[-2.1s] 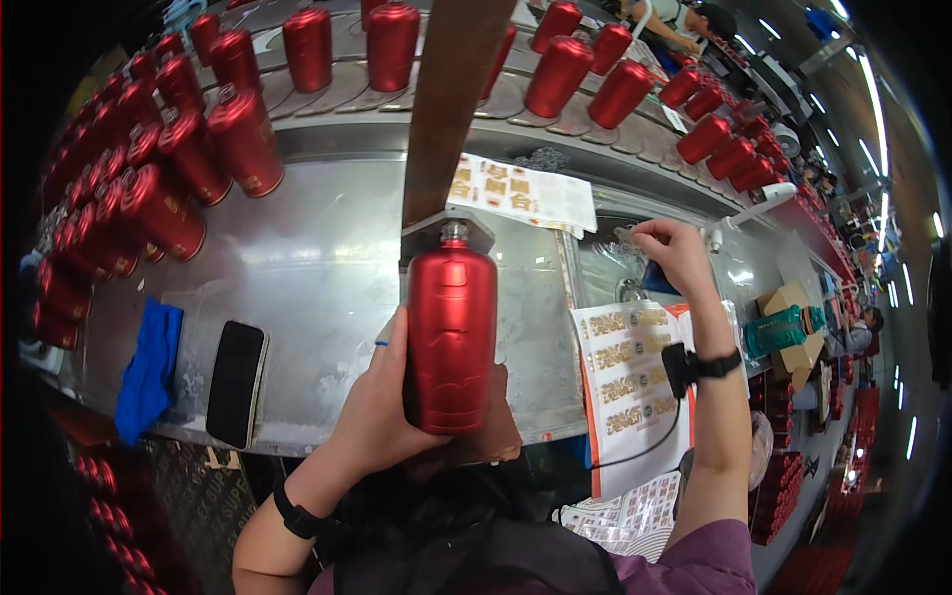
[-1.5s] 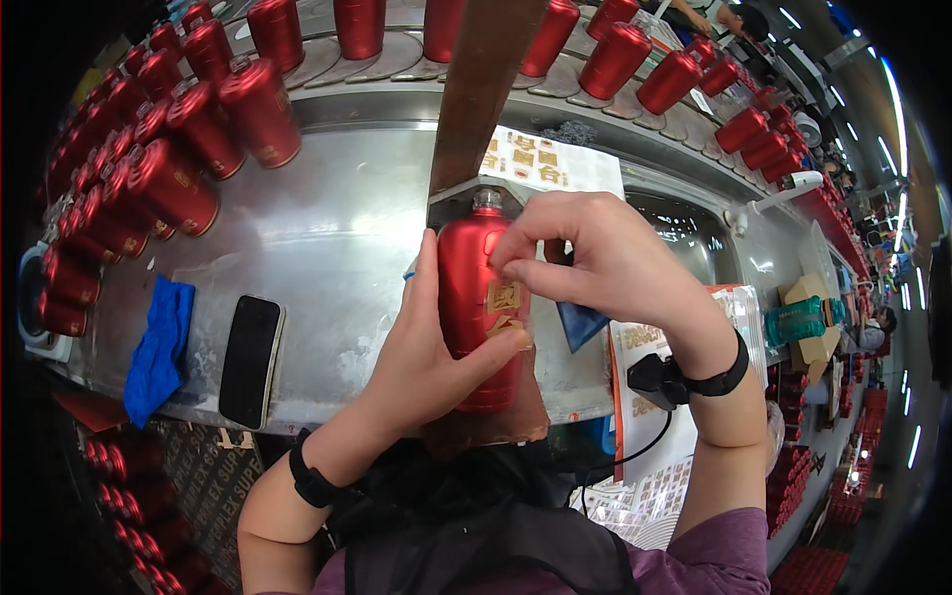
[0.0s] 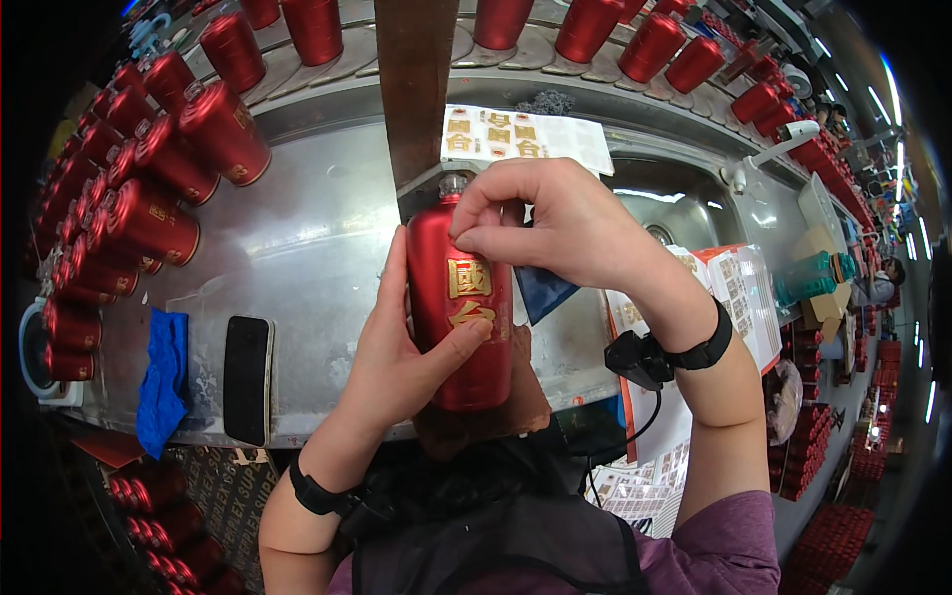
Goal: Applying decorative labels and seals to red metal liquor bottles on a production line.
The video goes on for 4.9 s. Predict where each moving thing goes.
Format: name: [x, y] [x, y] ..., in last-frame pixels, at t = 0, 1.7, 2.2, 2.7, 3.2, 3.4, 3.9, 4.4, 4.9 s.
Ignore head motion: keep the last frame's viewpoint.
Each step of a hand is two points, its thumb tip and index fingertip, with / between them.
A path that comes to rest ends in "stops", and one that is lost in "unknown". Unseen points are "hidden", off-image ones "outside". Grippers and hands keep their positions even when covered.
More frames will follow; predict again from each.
dark blue squeegee pad: [541, 290] [545, 373] [544, 369] [546, 369] [542, 372] [542, 370] [538, 371] stops
left hand: [481, 326]/[409, 232] [457, 303]/[413, 235] [468, 254]/[423, 215] [455, 261]/[419, 218] [468, 281]/[423, 219] [469, 259]/[428, 209] [460, 219]/[447, 204] [455, 215]/[439, 201] [467, 239]/[443, 205]
right hand: [475, 243]/[470, 235] [488, 325]/[491, 248] [492, 311]/[491, 246] [492, 312]/[492, 245] [487, 321]/[493, 249] [487, 320]/[493, 249] [485, 320]/[491, 246] [480, 325]/[488, 247] [481, 327]/[488, 251]

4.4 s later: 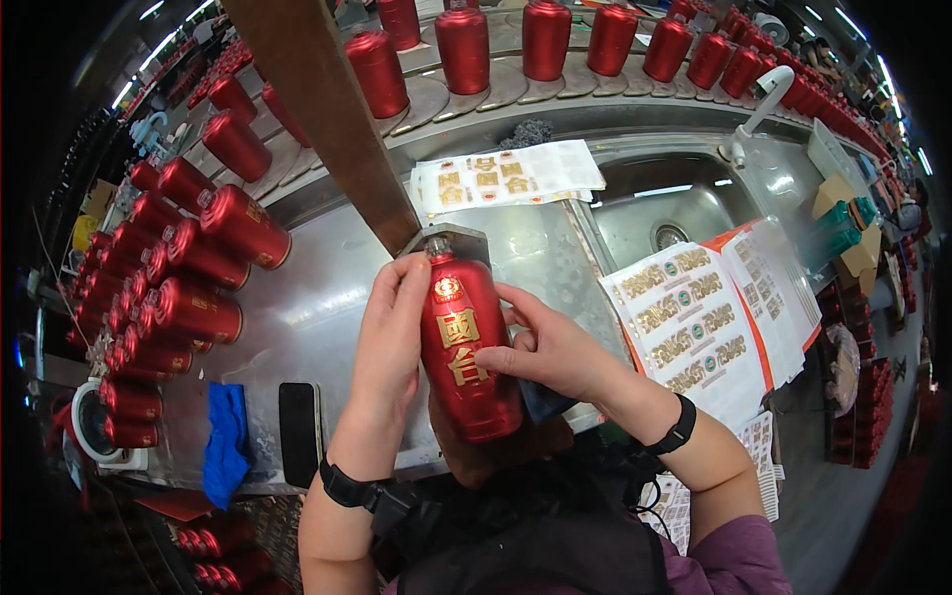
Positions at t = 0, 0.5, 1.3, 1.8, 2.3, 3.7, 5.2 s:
dark blue squeegee pad: [544, 399] [545, 400] [544, 401] [546, 396] [553, 399] [560, 368] [493, 470]
left hand: [433, 266]/[426, 256] [449, 285]/[431, 259] [416, 276]/[425, 261] [442, 320]/[432, 285] [459, 360]/[437, 307] [470, 365]/[441, 307] [509, 435]/[408, 331]
right hand: [478, 359]/[484, 288] [478, 362]/[484, 291] [479, 356]/[482, 290] [481, 346]/[483, 288] [487, 356]/[489, 294] [514, 308]/[502, 277] [510, 436]/[482, 428]

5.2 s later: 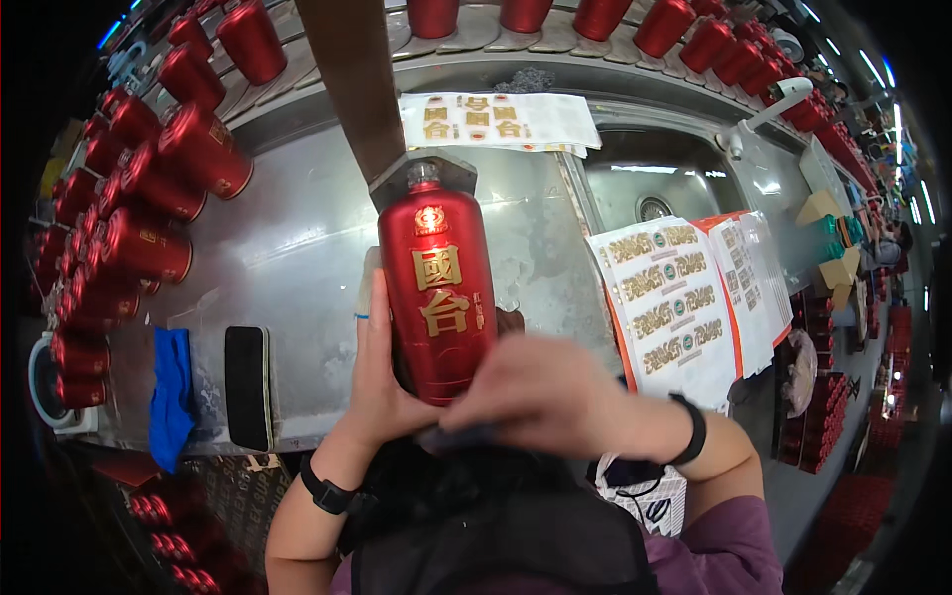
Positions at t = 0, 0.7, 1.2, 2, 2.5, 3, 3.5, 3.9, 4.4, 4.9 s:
gold Chinese-character label: [440, 281] [447, 274] [455, 280] [439, 281] [439, 282] [443, 280] [440, 277] [419, 275] [436, 278] [436, 278]
dark blue squeegee pad: [464, 437] [458, 317] [426, 387] [491, 399] [482, 225] [451, 188] [455, 419] [529, 437] [719, 365] [732, 356]
left hand: [476, 396]/[373, 271] [486, 401]/[387, 264] [483, 405]/[393, 267] [471, 397]/[378, 271] [476, 400]/[381, 268] [478, 399]/[382, 266] [470, 394]/[377, 267] [437, 398]/[348, 272] [447, 415]/[361, 302] [423, 408]/[350, 310]
right hand: [483, 398]/[454, 388] [465, 342]/[440, 320] [452, 424]/[435, 405] [494, 397]/[463, 386] [470, 314]/[450, 290] [454, 210]/[442, 179] [468, 412]/[445, 404] [528, 452]/[522, 424] [709, 322]/[724, 324] [717, 321]/[724, 325]

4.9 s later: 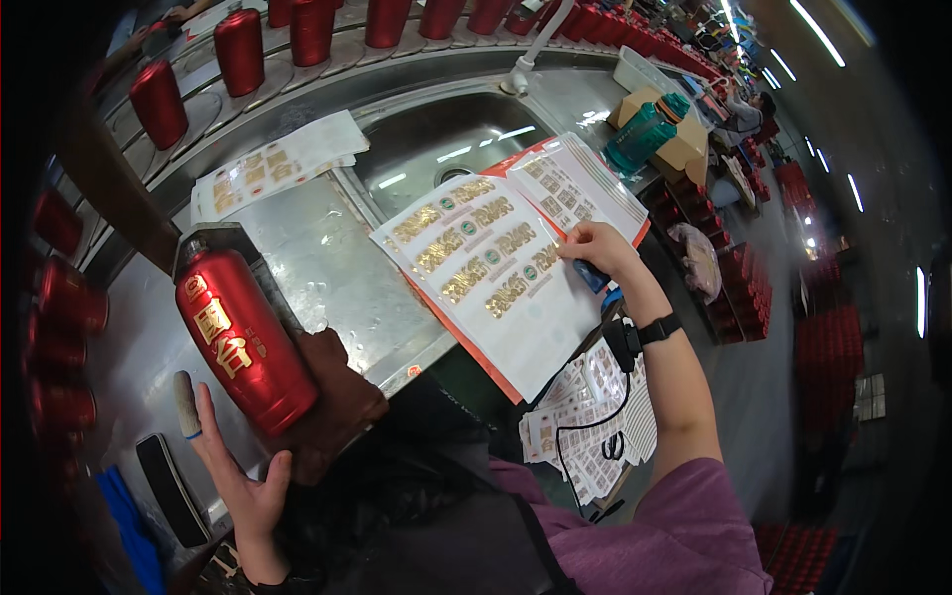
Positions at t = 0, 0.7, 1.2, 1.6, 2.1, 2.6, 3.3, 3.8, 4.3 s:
gold band label with green seal: [528, 275] [387, 521] [297, 414] [286, 390] stops
dark blue squeegee pad: [591, 275] [528, 331] [422, 419] [407, 406] [399, 397] [399, 400] [398, 403] [398, 398] [398, 394]
left hand: [288, 450]/[198, 389] [405, 570]/[354, 430] [253, 453]/[257, 444] [237, 416]/[250, 412] [235, 413]/[249, 408] [232, 414]/[246, 407] [269, 377]/[218, 325] [274, 384]/[216, 324] [268, 376]/[217, 320]
right hand: [557, 250]/[569, 251] [444, 505]/[406, 501] [368, 375]/[363, 361] [352, 351]/[348, 339] [346, 344]/[344, 335] stops

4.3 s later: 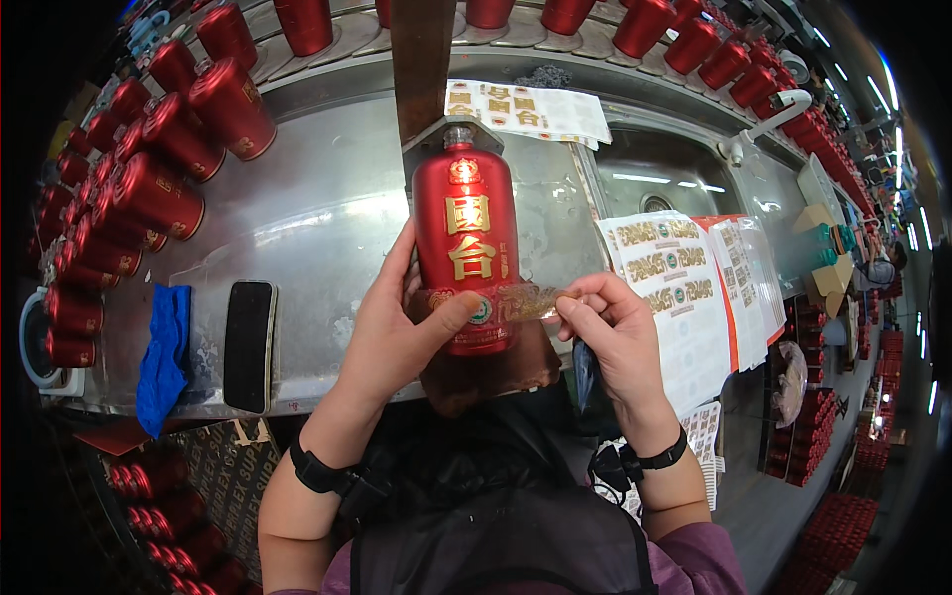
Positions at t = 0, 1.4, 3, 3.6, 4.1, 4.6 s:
dark blue squeegee pad: [583, 373] [558, 370] [569, 344] [574, 345] [572, 354] [553, 361]
left hand: [479, 296]/[429, 213] [446, 282]/[431, 233] [442, 327]/[425, 257] [418, 303]/[421, 269] [431, 310]/[387, 236] [464, 325]/[416, 236]
right hand: [565, 305]/[563, 296] [519, 308]/[532, 249] [532, 291]/[520, 261] [531, 298]/[528, 285] [533, 304]/[534, 252] [507, 328]/[515, 245]

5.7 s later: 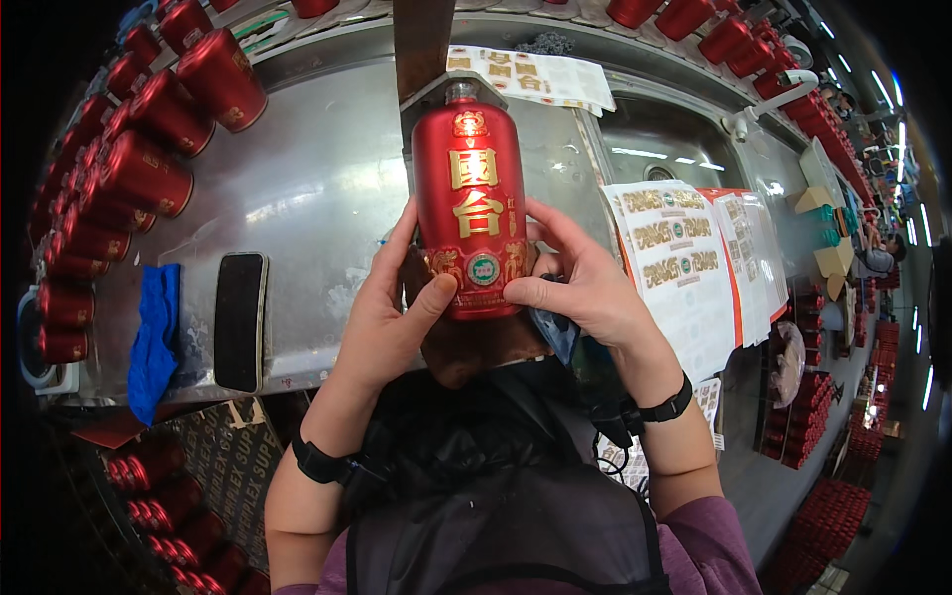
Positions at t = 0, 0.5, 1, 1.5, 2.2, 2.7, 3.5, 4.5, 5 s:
red metal liquor bottle: [469, 205] [467, 205] [465, 205] [463, 210] [454, 210] [439, 213] [460, 207] stops
gold Chinese-character label: [474, 183] [468, 185] [464, 186] [460, 187] [409, 193] [389, 207] hidden hidden hidden
gold band label with green seal: [482, 269] [476, 274] [473, 273] [469, 273] [449, 274] [434, 277] [472, 265] [458, 263] [454, 262]
dark blue squeegee pad: [555, 332] [547, 324] [550, 318] [547, 319] [541, 326] [552, 214] [554, 291] [540, 321] [538, 330]
left hand: [449, 275]/[416, 203] [450, 263]/[418, 203] [439, 248]/[420, 199] [497, 314]/[395, 174] [465, 330]/[408, 199] [448, 324]/[408, 210] [477, 242]/[412, 158] [481, 252]/[409, 156] [484, 273]/[416, 160]
right hand: [508, 290]/[513, 206] [503, 264]/[506, 201] [509, 253]/[503, 203] [508, 251]/[501, 206] [497, 265]/[501, 209] [567, 204]/[554, 175] [553, 241]/[543, 233] [506, 251]/[501, 240] [503, 265]/[499, 243]

